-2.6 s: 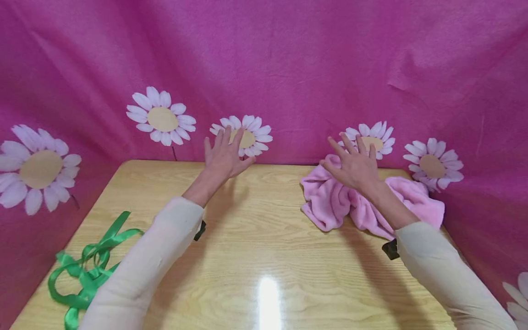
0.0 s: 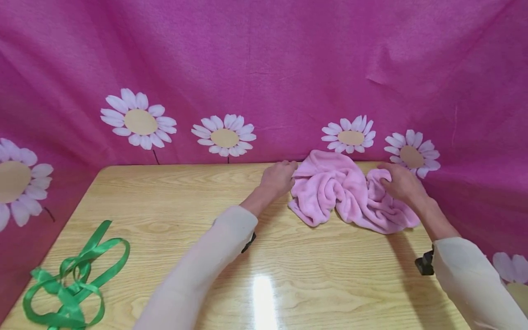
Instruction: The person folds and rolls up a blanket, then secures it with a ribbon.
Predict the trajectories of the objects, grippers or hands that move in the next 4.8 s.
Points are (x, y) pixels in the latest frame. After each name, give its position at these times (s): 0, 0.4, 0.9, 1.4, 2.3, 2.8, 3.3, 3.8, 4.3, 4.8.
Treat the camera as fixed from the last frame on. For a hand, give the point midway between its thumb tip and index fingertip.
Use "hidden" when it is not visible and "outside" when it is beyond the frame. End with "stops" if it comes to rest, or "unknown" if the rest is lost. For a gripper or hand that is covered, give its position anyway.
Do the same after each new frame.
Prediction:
left hand: (295, 173) (301, 176) (306, 179) (304, 177) (311, 173) (313, 179) (313, 181) (314, 182) (314, 176) (316, 171)
right hand: (376, 172) (382, 180) (384, 186) (385, 187) (390, 184) (387, 185) (386, 191) (382, 184) (381, 179) (388, 174)

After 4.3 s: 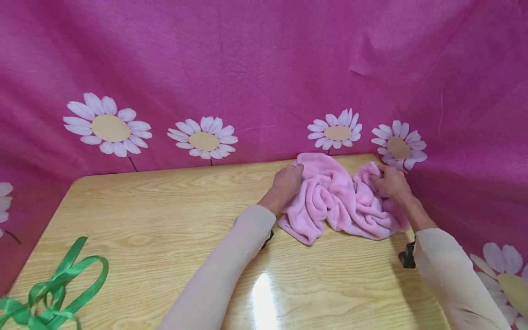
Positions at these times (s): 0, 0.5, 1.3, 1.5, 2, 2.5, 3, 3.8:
pink fleece blanket: (339, 201) (339, 201) (340, 198) (339, 198) (337, 196) (331, 193) (321, 187) hidden
left hand: (301, 175) (302, 170) (279, 157) (275, 152) (261, 140) (240, 138) (218, 130) unknown
right hand: (369, 174) (376, 169) (397, 153) (403, 149) (414, 144) (422, 139) (431, 137) unknown

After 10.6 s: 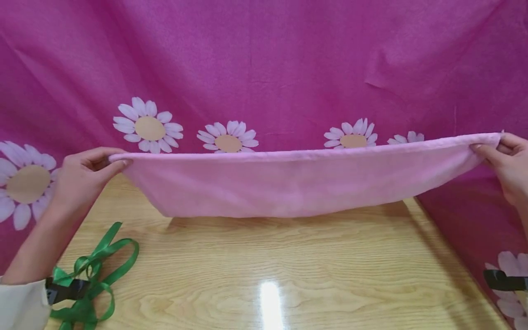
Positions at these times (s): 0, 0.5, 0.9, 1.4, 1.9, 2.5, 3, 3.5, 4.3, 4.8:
pink fleece blanket: hidden (301, 198) (300, 208) (301, 217) (301, 228) (302, 243) (302, 246) (301, 248) stops

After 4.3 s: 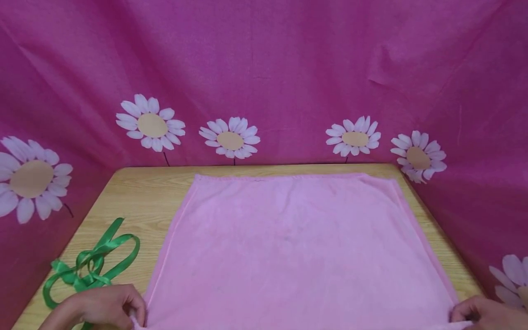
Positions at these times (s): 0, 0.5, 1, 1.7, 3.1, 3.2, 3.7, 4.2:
pink fleece blanket: (301, 255) (300, 253) (301, 251) (300, 232) (300, 213) (300, 213) (299, 210) (298, 209)
left hand: (145, 322) (152, 308) (159, 288) (164, 231) (176, 175) (178, 175) (184, 171) (191, 168)
right hand: (454, 322) (445, 310) unknown

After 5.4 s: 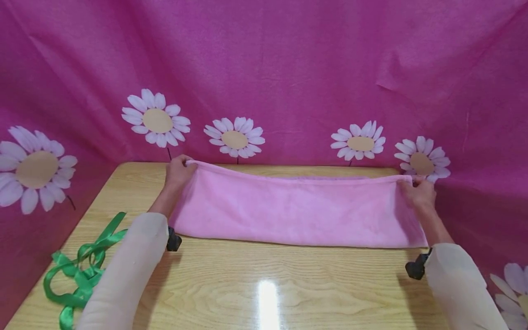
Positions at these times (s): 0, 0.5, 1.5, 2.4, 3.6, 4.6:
left hand: (201, 164) (200, 165) (203, 162) (202, 168) (209, 183) (208, 184)

